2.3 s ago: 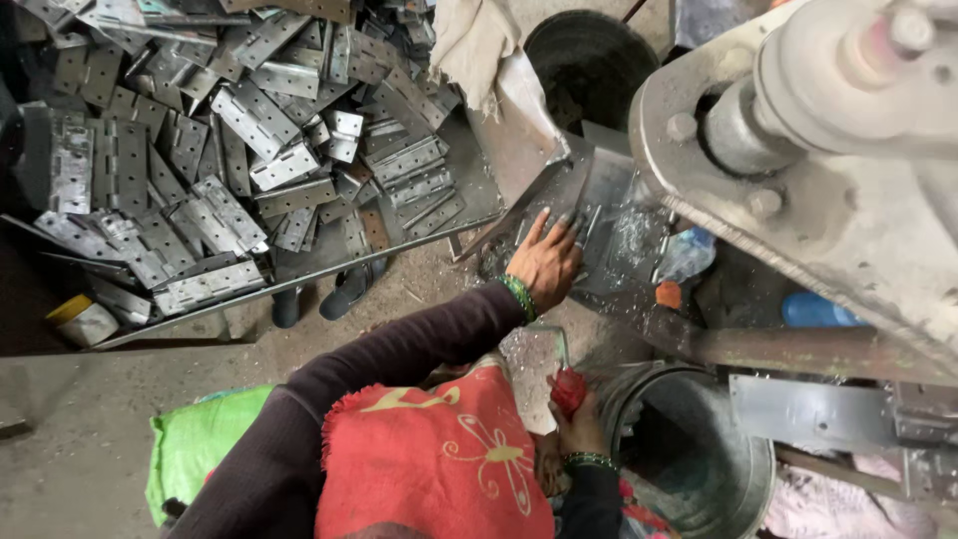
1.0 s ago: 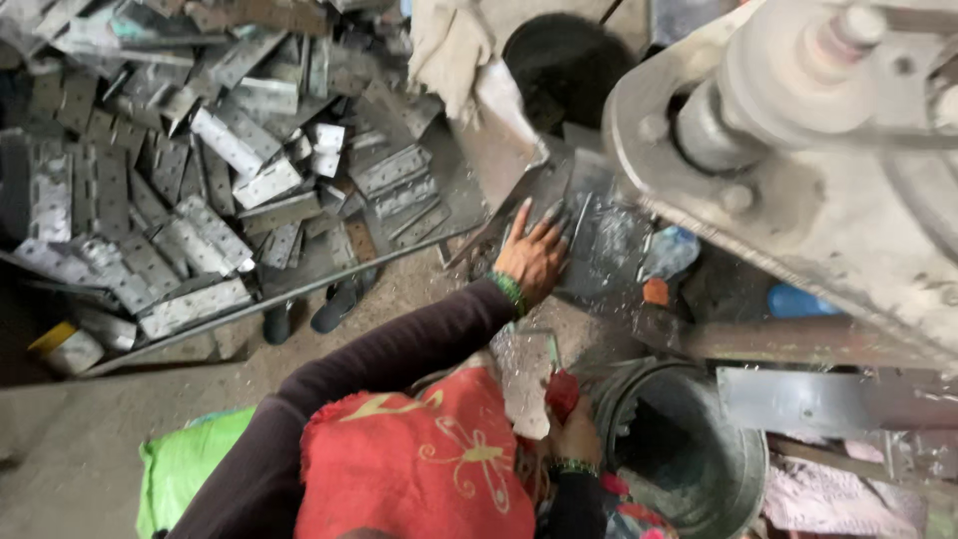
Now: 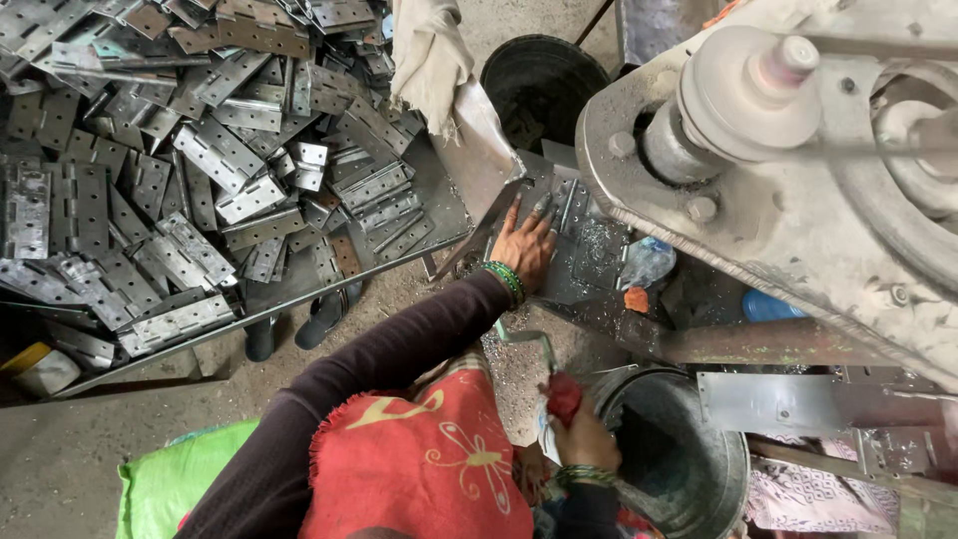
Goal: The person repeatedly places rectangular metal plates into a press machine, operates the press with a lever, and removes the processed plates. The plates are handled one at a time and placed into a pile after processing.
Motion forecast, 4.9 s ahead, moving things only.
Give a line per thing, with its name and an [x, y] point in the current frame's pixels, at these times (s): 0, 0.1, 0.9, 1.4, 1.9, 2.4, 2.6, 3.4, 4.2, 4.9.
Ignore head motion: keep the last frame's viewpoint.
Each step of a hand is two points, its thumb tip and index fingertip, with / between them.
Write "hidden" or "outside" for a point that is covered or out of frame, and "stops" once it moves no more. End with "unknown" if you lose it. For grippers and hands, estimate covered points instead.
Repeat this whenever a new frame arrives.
steel hinge plate: [374, 186] [374, 186] [374, 186] [390, 173] [393, 166] [463, 216] [466, 212] [566, 305] [542, 252] [556, 240]
left hand: [543, 255]/[550, 231] [543, 253]/[550, 230] [499, 301]/[519, 277] [377, 187]/[378, 175] [380, 180]/[376, 165] [450, 224]/[451, 205] [459, 226]/[463, 204] [558, 333]/[577, 316] [547, 286]/[550, 245] [544, 270]/[543, 253]
right hand: [552, 420]/[583, 405] [533, 417]/[560, 406] [534, 416]/[561, 400] [541, 403]/[566, 389] [539, 405]/[564, 388] [539, 404]/[562, 393] [541, 406]/[565, 393] [540, 405]/[563, 396] [537, 404]/[562, 387] [547, 399]/[578, 392]

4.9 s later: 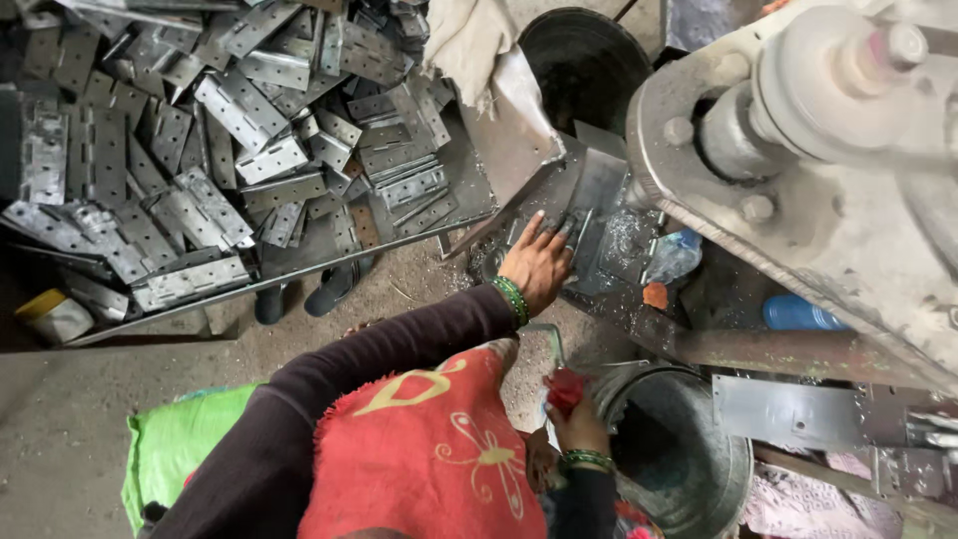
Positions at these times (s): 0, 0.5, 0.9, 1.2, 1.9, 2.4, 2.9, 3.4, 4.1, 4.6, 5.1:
steel hinge plate: [576, 240] [580, 233] [580, 235] [580, 234] [584, 223] [586, 222] [590, 201] [595, 185] [578, 272] [594, 243] [578, 241]
left hand: [563, 271]/[563, 253] [563, 272]/[568, 251] [565, 268]/[568, 244] [564, 267]/[568, 247] [568, 257]/[574, 236] [569, 256]/[577, 236] [571, 240]/[580, 218] [581, 218]/[587, 201] [547, 303]/[562, 270] [597, 253]/[599, 241] [572, 271]/[572, 240]
right hand: [549, 402]/[581, 398] [542, 401]/[575, 395] [555, 406]/[588, 406] [554, 407]/[584, 395] [558, 408]/[590, 396] [545, 405]/[575, 397] [543, 406]/[573, 396] [555, 411]/[589, 393] [560, 407]/[593, 399] [532, 403]/[549, 408] [551, 403]/[576, 385]

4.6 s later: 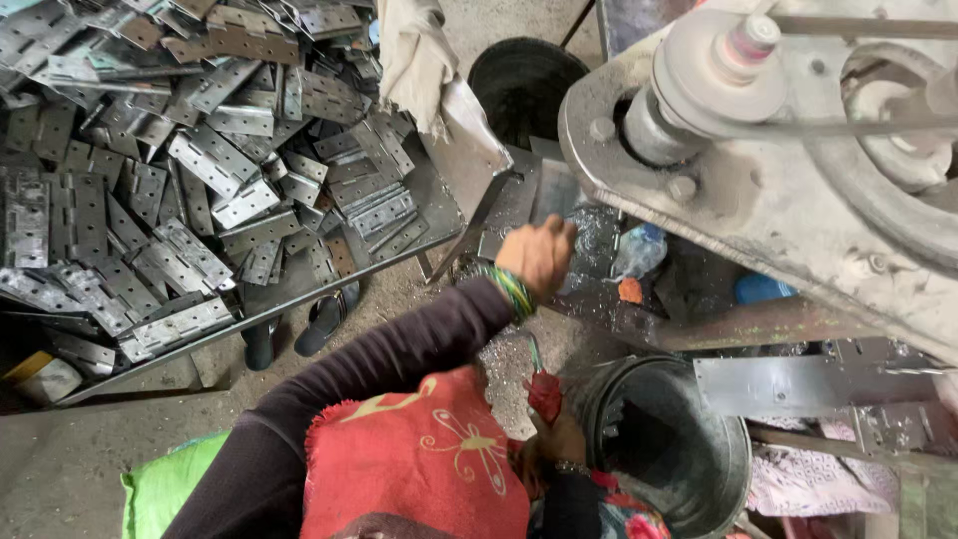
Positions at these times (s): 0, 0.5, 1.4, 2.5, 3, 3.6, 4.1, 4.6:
crank lever with red cloth grip: [543, 389] [555, 385] [554, 384] [565, 375] [553, 386] [550, 388] stops
steel hinge plate: [557, 244] [542, 245] [539, 239] [541, 218] [545, 212] [553, 196] hidden hidden
left hand: [560, 253]/[561, 242] [540, 274]/[537, 245] [530, 269]/[530, 255] [532, 261]/[529, 245] [531, 261]/[532, 242] [532, 254]/[531, 246] [499, 295]/[510, 269] [356, 221]/[356, 205]
right hand: [525, 411]/[544, 415] [541, 407]/[565, 386] [543, 410]/[580, 394] [562, 411]/[589, 399] [543, 409]/[570, 391] [535, 410]/[563, 393] stops

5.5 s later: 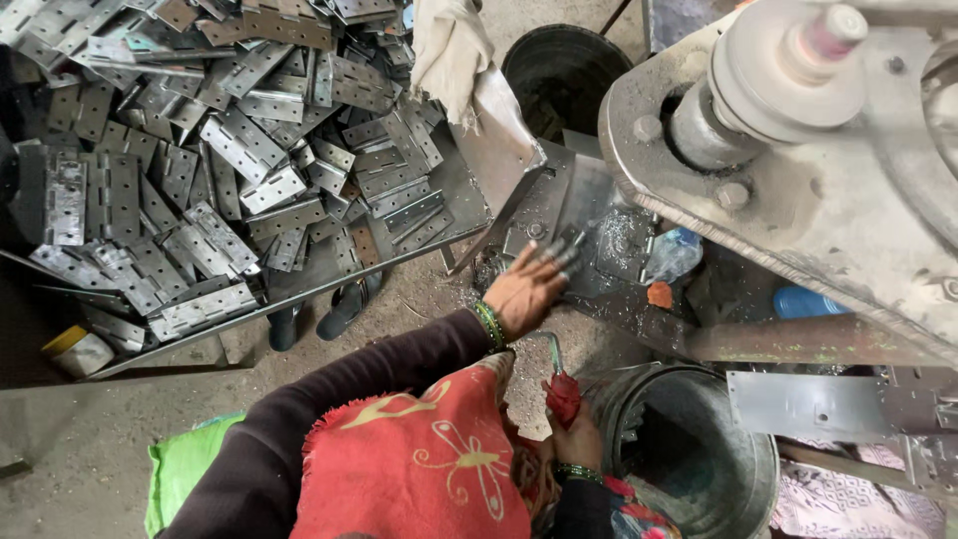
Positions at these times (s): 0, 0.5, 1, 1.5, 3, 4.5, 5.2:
crank lever with red cloth grip: [561, 391] [580, 383] [586, 381] [576, 388] [569, 391] [563, 390] [583, 380]
steel hinge plate: [570, 250] [569, 238] [572, 245] [570, 238] [586, 190] [583, 267] [566, 245]
left hand: [566, 299]/[579, 266] [561, 270]/[559, 248] [557, 277]/[560, 256] [554, 270]/[557, 251] [568, 224]/[575, 204] [574, 309]/[580, 271] [563, 288]/[557, 256]
right hand: [548, 412]/[574, 404] [564, 408]/[602, 391] [582, 416]/[612, 404] [563, 417]/[596, 391] [554, 401]/[592, 384] [545, 406]/[571, 396] [570, 407]/[602, 396]

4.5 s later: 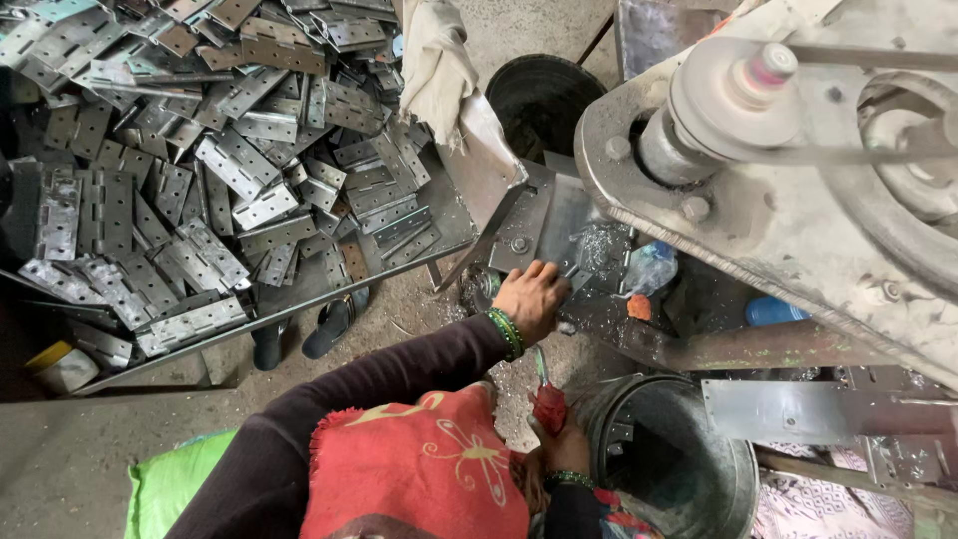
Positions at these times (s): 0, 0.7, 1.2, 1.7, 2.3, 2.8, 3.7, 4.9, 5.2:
crank lever with red cloth grip: [549, 403] [569, 392] [555, 401] [547, 401] stops
steel hinge plate: [566, 281] [549, 261] [550, 252] [549, 256] [555, 240] [560, 227] [565, 209] hidden hidden
steel hinge plate: [403, 229] [403, 229] [403, 229] [403, 229] [403, 229] [403, 229] [403, 229] [392, 216] [479, 244]
left hand: [558, 322]/[563, 286] [547, 302]/[541, 271] [536, 284]/[543, 264] [534, 282]/[542, 257] [541, 273]/[549, 249] [537, 259]/[549, 236] [551, 267]/[551, 246] [390, 237]/[388, 219] [473, 254]/[482, 237]
right hand: [531, 419]/[557, 409] [556, 419]/[587, 407] [539, 422]/[576, 406] [534, 418]/[567, 407] [533, 425]/[563, 416] [542, 426]/[573, 407] [538, 425]/[572, 400] [534, 423]/[561, 414] [534, 422]/[561, 414]

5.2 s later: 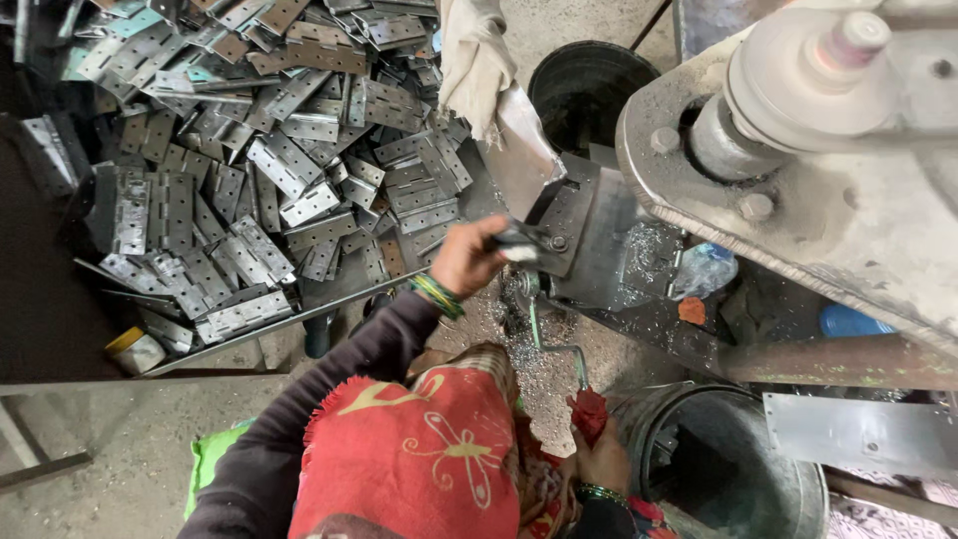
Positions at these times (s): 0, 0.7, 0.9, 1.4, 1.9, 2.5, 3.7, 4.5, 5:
crank lever with red cloth grip: [588, 407] [608, 400] [602, 405] [610, 401] [610, 400] [607, 406] [600, 410] [611, 398] [589, 404]
steel hinge plate: [518, 244] [599, 259] [602, 254] [602, 257] [593, 264] [595, 251] [606, 221] [602, 250] [605, 281]
left hand: [511, 256]/[521, 238] [583, 291]/[583, 262] [587, 289]/[588, 259] [578, 282]/[581, 270] [585, 291]/[582, 260] [580, 285]/[584, 263] [585, 252]/[594, 236] [598, 294]/[592, 248] [599, 285]/[614, 271]
right hand: [574, 429]/[603, 422] [594, 424]/[617, 418] [581, 417]/[621, 407] [593, 428]/[635, 426] [597, 429]/[638, 424] [592, 430]/[626, 422] [588, 439]/[623, 426] [602, 428]/[637, 422] [574, 427]/[606, 413]

